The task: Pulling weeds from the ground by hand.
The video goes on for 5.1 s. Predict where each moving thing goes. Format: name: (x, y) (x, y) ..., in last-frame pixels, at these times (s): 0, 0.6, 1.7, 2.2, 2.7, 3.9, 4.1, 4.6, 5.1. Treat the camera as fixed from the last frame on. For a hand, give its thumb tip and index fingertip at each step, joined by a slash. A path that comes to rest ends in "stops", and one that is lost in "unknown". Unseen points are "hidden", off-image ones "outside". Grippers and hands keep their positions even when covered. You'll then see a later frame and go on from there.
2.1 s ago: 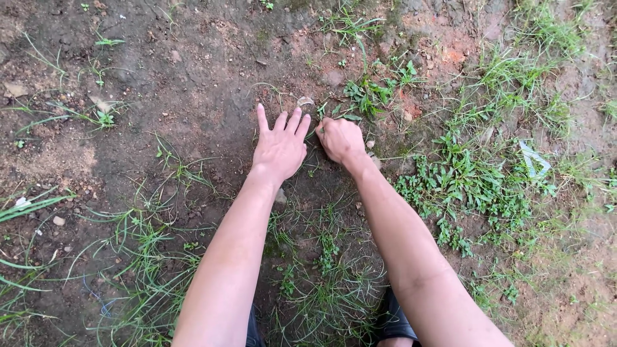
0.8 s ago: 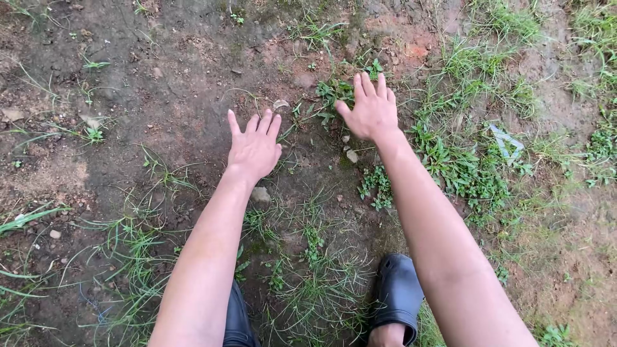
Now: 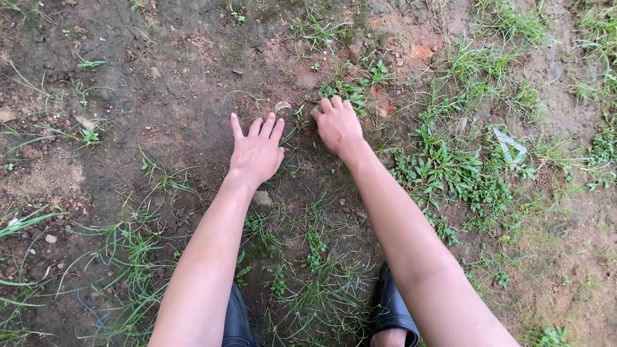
left hand: (281, 149)/(280, 119) (279, 146)/(279, 117) (279, 145)/(280, 115) (280, 144)/(281, 114) (281, 144)/(282, 112) (315, 147)/(316, 116) (347, 148)/(350, 120) (366, 178)/(373, 144) (392, 170)/(402, 135)
right hand: (320, 122)/(317, 114) (320, 119)/(324, 117) (308, 123)/(320, 127) (303, 130)/(313, 134) (325, 99)/(335, 105) (413, 121)/(405, 106) (447, 125)/(437, 107) (498, 143)/(490, 114) (460, 151)/(452, 125)

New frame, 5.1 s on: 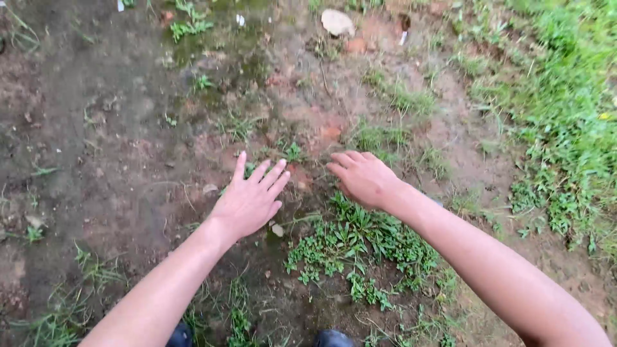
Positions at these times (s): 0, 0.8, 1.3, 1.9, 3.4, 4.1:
left hand: (280, 204)/(285, 172) (283, 190)/(298, 166) (282, 192)/(296, 166) (252, 178)/(269, 151) (220, 189)/(235, 155) (256, 196)/(278, 171)
right hand: (342, 179)/(331, 157) (303, 197)/(302, 184) (322, 196)/(327, 199) (317, 193)/(321, 202) (302, 168)/(316, 133) (309, 203)/(317, 200)

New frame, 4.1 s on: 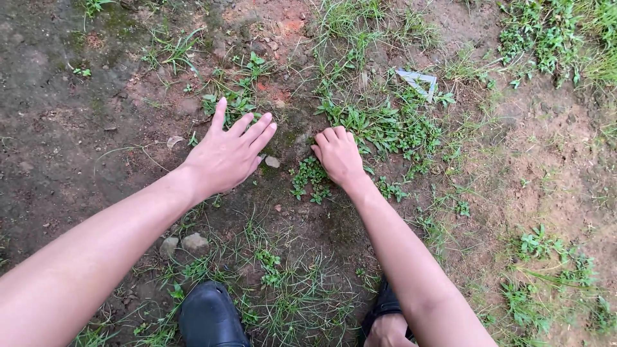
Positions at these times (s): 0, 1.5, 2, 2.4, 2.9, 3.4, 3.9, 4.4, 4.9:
leafy weed clump with roots: hidden (321, 174) (319, 153) (321, 119) (325, 159) (320, 158) (308, 150) (201, 98) (201, 98)
left hand: (259, 159)/(272, 124) (261, 168)/(280, 133) (247, 170)/(261, 134) (244, 170)/(259, 133) (240, 165)/(253, 127) (195, 135)/(199, 92) (193, 137)/(198, 96) (200, 147)/(205, 106) (261, 173)/(274, 138)
right hand: (312, 148)/(320, 141) (325, 176)/(334, 176) (335, 144)/(341, 152) (342, 111)/(347, 112) (339, 143)/(345, 133) (326, 154)/(331, 148) (321, 147)/(324, 145) (297, 110)/(304, 99) (317, 182)/(311, 160)

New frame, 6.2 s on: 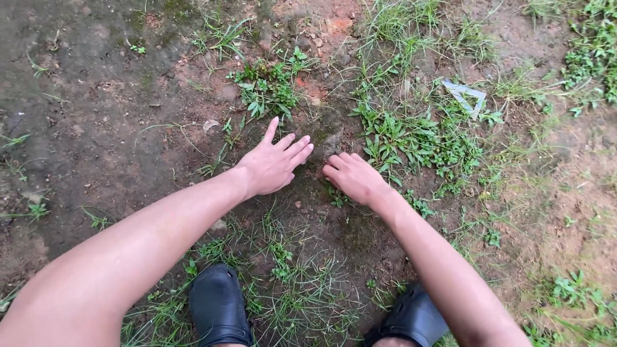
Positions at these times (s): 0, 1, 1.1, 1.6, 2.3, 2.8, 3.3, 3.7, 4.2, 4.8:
small weed tuft with soil clod: hidden hidden hidden (314, 172) (314, 172) (319, 167) (324, 162) (328, 158) (321, 161) (315, 128)
left hand: (292, 176)/(310, 145) (312, 205)/(305, 164) (310, 216)/(305, 175) (314, 209)/(312, 169) (303, 209)/(287, 174) (303, 204)/(284, 174) (303, 202)/(284, 171) (303, 201)/(284, 170) (304, 201)/(287, 170) (303, 192)/(279, 165)
right hand: (329, 180)/(331, 174) (349, 194)/(333, 183) (358, 190)/(341, 181) (398, 176)/(384, 159) (344, 184)/(326, 169) (330, 186)/(315, 181) (315, 170)/(313, 154) (318, 168)/(329, 150) (322, 168)/(330, 165) (324, 148)/(333, 141)

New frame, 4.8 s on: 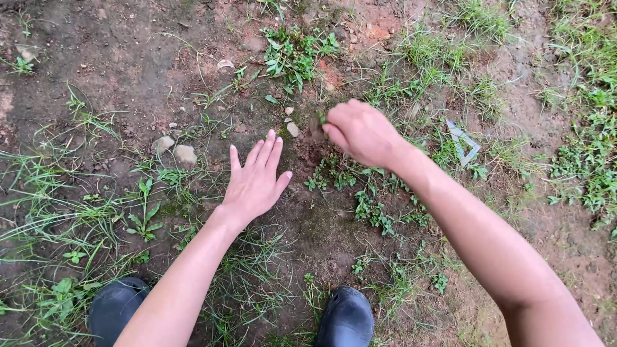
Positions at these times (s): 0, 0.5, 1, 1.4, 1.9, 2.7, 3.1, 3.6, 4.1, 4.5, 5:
small weed tuft with soil clod: (323, 120) (340, 149) (305, 100) (331, 148) (297, 92) (323, 135) (292, 70) (331, 139) (281, 58) (343, 134) (342, 135)
left hand: (288, 172)/(277, 137) (287, 170)/(272, 136) (279, 150)/(254, 114) (278, 159)/(259, 124) (276, 143)/(253, 107) (282, 155)/(263, 123) (274, 158)/(253, 124) (283, 175)/(263, 144) (277, 155)/(253, 119) (279, 161)/(255, 129) (284, 163)/(262, 130)
right hand: (327, 133)/(337, 130) (339, 147)/(348, 146) (311, 110)/(321, 108) (333, 148)/(340, 145) (307, 94)/(316, 91) (336, 132)/(340, 129) (312, 72)/(322, 68) (332, 142)/(334, 134) (292, 58)/(296, 54) (343, 136)/(353, 135) (344, 138)/(356, 139)

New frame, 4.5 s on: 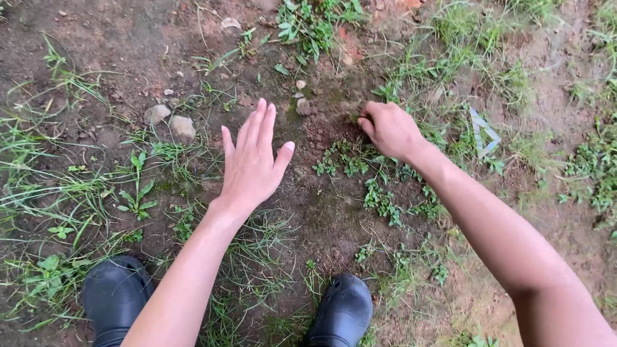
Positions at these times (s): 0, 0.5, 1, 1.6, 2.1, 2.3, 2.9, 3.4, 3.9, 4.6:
small weed tuft with soil clod: (358, 118) (357, 118) (356, 118) (356, 117) (350, 95) (347, 86) (368, 105) (376, 18) (342, 100) (339, 106)
left hand: (292, 144)/(268, 105) (298, 146)/(276, 107) (292, 144)/(269, 105) (298, 147)/(276, 109) (297, 144)/(274, 104) (296, 144)/(273, 106) (301, 147)/(280, 108) (300, 145)/(284, 103) (251, 122)/(253, 81) (258, 126)/(258, 122)

